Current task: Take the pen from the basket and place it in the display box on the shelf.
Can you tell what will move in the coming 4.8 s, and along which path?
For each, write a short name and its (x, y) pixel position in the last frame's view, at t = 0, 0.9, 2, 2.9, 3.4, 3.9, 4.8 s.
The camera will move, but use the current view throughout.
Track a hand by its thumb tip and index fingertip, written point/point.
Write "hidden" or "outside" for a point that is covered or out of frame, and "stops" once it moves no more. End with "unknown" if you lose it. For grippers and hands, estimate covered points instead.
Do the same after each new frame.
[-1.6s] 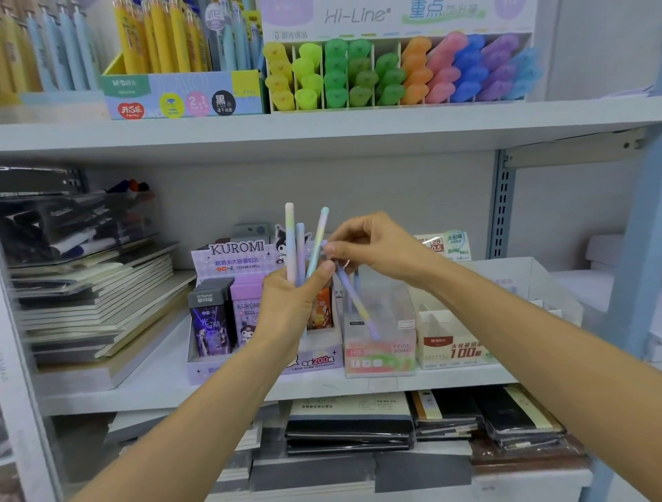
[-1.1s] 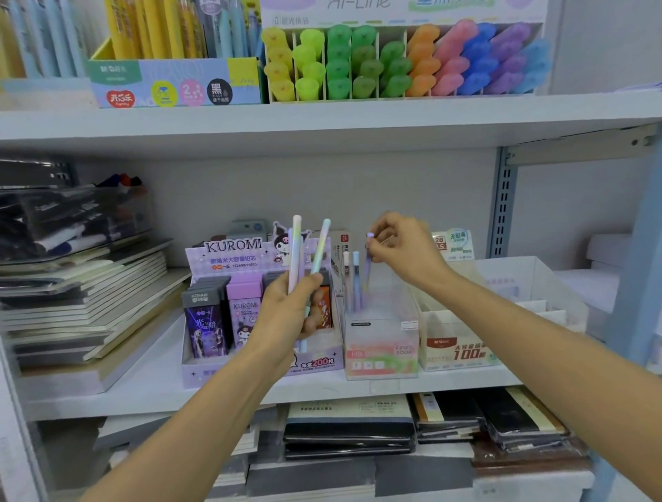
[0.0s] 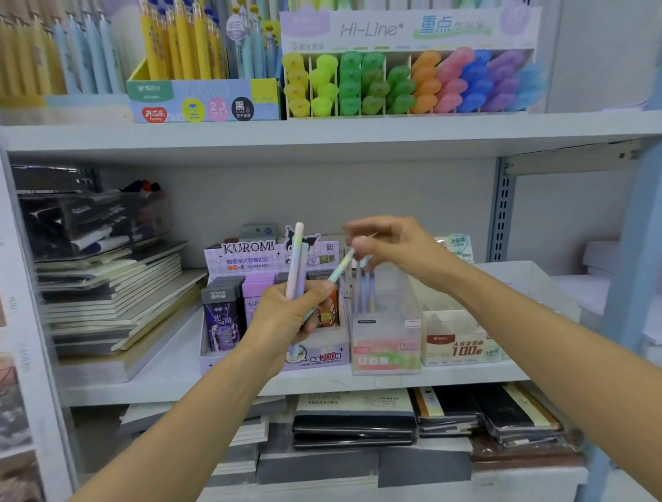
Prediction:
blue-green gradient pen: (335, 276) (357, 274) (381, 272) (382, 274) (388, 277) (381, 284) (383, 284)
blue-lilac gradient pen: (302, 271) (317, 250) (320, 292) (320, 297) (332, 301) (329, 301) (320, 267)
purple-yellow gradient pen: hidden (300, 244) (315, 270) (316, 272) (333, 276) (331, 272) (266, 259)
pale pink rainbow gradient pen: (295, 263) (305, 240) (308, 268) (310, 270) (326, 273) (323, 272) (256, 257)
left hand: (329, 283)/(328, 290) (343, 258)/(339, 260) (325, 277)/(344, 282) (327, 281)/(346, 285) (342, 286)/(357, 290) (337, 286)/(356, 292) (299, 264)/(300, 265)
right hand: (355, 241)/(344, 230) (339, 237)/(336, 231) (384, 241)/(381, 237) (384, 242)/(385, 239) (391, 243)/(394, 243) (379, 254)/(382, 254) (362, 286)/(358, 285)

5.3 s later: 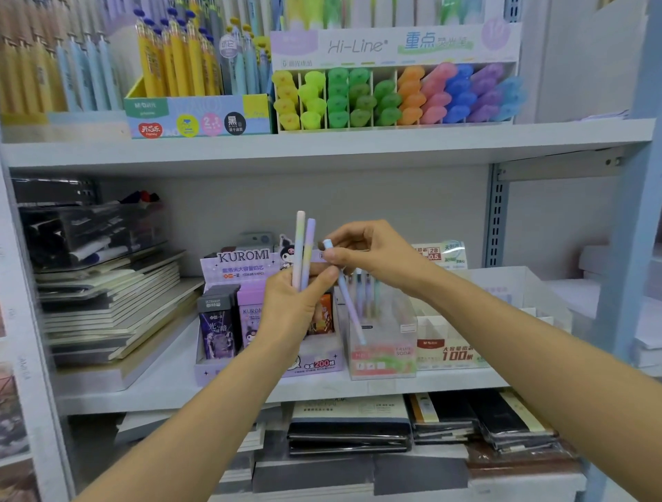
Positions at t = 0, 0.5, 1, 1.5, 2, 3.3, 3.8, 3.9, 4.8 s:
blue-lilac gradient pen: (344, 292) (391, 272) (382, 283) (384, 299) stops
purple-yellow gradient pen: (307, 257) (317, 272) (318, 279) (315, 283) (322, 272) (357, 283) (348, 290) stops
pale pink rainbow gradient pen: (299, 253) (310, 261) (310, 288) (309, 285) (258, 271) (300, 280) (298, 288) (299, 290) (324, 276)
left hand: (332, 267)/(330, 271) (317, 271)/(336, 277) (319, 289)/(339, 291) (317, 288)/(338, 292) (299, 290)/(303, 288) (299, 290)/(314, 283) (299, 292)/(306, 297) (300, 293)/(306, 298) (328, 265)/(320, 263)
right hand: (326, 252)/(323, 249) (395, 244)/(397, 244) (380, 259)/(382, 252) (370, 241)/(372, 237) (361, 258)/(365, 254) (356, 261)/(358, 263) (344, 271)/(349, 267) (343, 251)/(346, 248) (350, 244)/(339, 243)

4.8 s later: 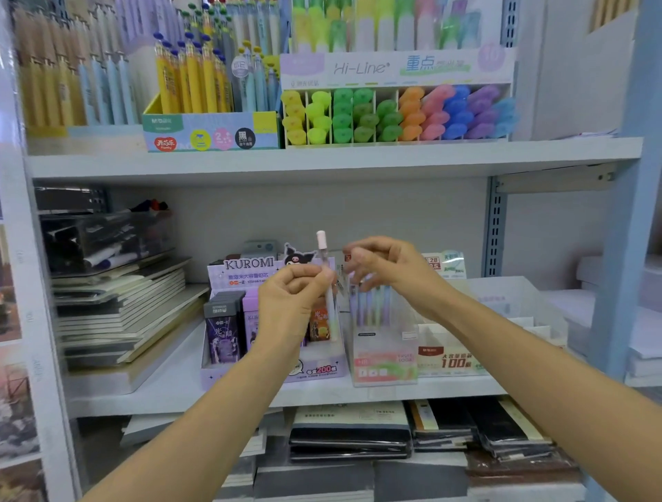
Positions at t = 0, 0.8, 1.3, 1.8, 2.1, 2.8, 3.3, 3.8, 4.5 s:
pale pink rainbow gradient pen: (327, 284) (370, 291) (363, 298) hidden hidden hidden hidden hidden hidden
left hand: (331, 272)/(324, 271) (360, 346)/(368, 320) (357, 351)/(369, 318) outside outside outside outside outside outside
right hand: (352, 253)/(341, 252) (371, 264)/(373, 266) (360, 281)/(361, 274) outside outside outside outside outside outside

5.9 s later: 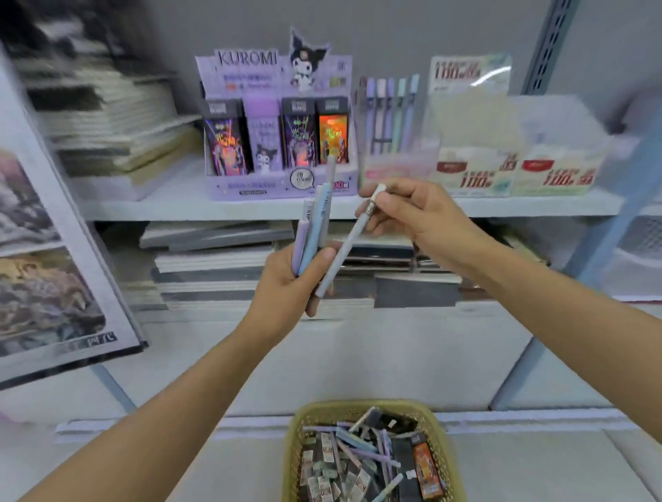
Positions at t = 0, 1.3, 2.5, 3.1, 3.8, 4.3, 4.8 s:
light grey pen with white cap: (351, 240) (393, 93) (413, 53) stops
grey pen: (327, 197) (349, 61) (409, 40) (350, 58) (423, 25) (414, 103) (405, 114)
pale pink pen: hidden (328, 83) hidden hidden hidden (339, 81) (350, 88)
light blue pen: (313, 230) (319, 93) (323, 87) (301, 47) (328, 60) (328, 106) (338, 112)
light grey pen with white cap: (307, 219) (306, 89) (308, 80) (283, 52) (310, 60) (319, 83) (327, 90)
lilac pen: (300, 246) (299, 109) (300, 103) (282, 73) (303, 81) (309, 102) (319, 109)
left hand: (332, 247)/(345, 258) (333, 107)/(339, 122) (343, 105)/(349, 120) (349, 66)/(343, 72) (346, 77)/(360, 94) (347, 97)/(364, 107) (357, 102)/(375, 115)
right hand: (377, 199)/(360, 196) (401, 76)/(397, 67) outside/(442, 1) (379, 121)/(366, 131) outside (420, 71)/(422, 75) (405, 92)/(407, 88)

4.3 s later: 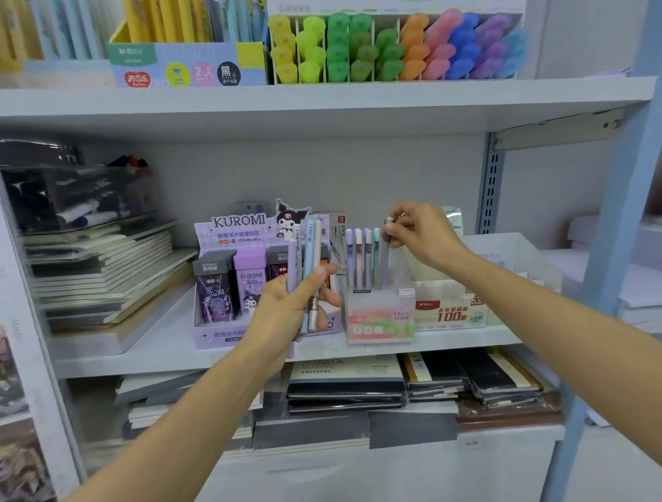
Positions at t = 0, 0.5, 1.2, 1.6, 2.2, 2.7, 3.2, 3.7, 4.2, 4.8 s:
pale pink pen: (316, 271) (325, 276) (352, 258) (359, 279) (403, 222) (401, 254) (395, 264) stops
light blue pen: (308, 271) (317, 276) (296, 265) (314, 248) (334, 245) (337, 263) (335, 268) (343, 254) (349, 298) (372, 218)
light grey pen with white cap: (300, 254) (307, 258) (278, 256) (289, 244) (308, 234) (307, 251) (303, 253) (275, 242) (282, 242) (293, 261)
lilac pen: (292, 269) (300, 273) (272, 270) (281, 257) (300, 249) (298, 267) (295, 279) (272, 276) (273, 260) (285, 286)
left hand: (324, 265)/(341, 269) (333, 270)/(351, 273) (320, 269)/(327, 283) (331, 254)/(327, 258) (327, 252)/(345, 254) (333, 266)/(335, 261) (334, 263)/(340, 271) (325, 270)/(326, 257) (330, 261)/(324, 257) (301, 264)/(317, 276)
right hand: (387, 224)/(389, 226) (377, 237)/(378, 232) (387, 238)/(384, 238) (353, 270)/(349, 271) (407, 198)/(408, 197) (396, 230)/(399, 226) (387, 228)/(387, 219) (378, 240)/(370, 241) (344, 238)/(335, 239) (393, 181)/(385, 180)

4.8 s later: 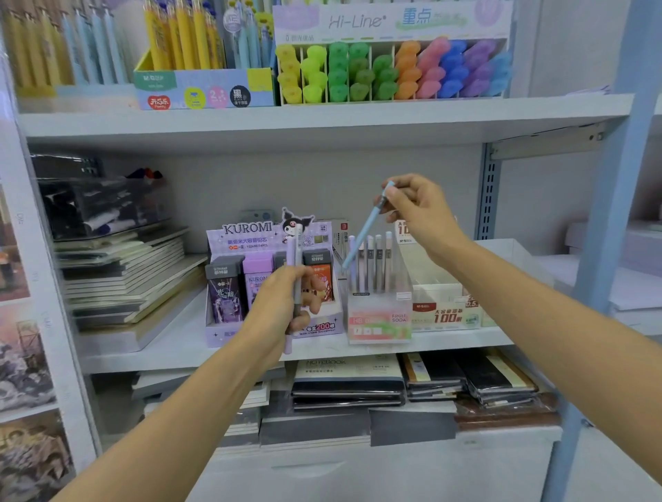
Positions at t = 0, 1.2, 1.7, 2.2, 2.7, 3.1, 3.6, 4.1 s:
light blue pen: (367, 226) (350, 272) stops
light grey pen with white cap: (298, 264) (321, 281) (308, 268) (328, 293) (372, 240) (368, 259) (362, 267) (362, 267)
lilac pen: (291, 288) (304, 311) (255, 288) (277, 275) (302, 287) (303, 290) (313, 295) (329, 281)
left hand: (305, 268)/(320, 279) (322, 282)/(343, 287) (293, 268)/(295, 267) (319, 271)/(319, 273) (302, 270)/(321, 272) (306, 287)/(324, 280) (316, 290)/(325, 291) (315, 301)/(319, 285)
right hand: (390, 191)/(383, 190) (331, 243)/(325, 235) (356, 283)/(355, 288) (318, 248)/(310, 240) (386, 206)/(385, 206) (372, 237)/(370, 233) (359, 234)/(359, 222) (365, 258)/(359, 251)

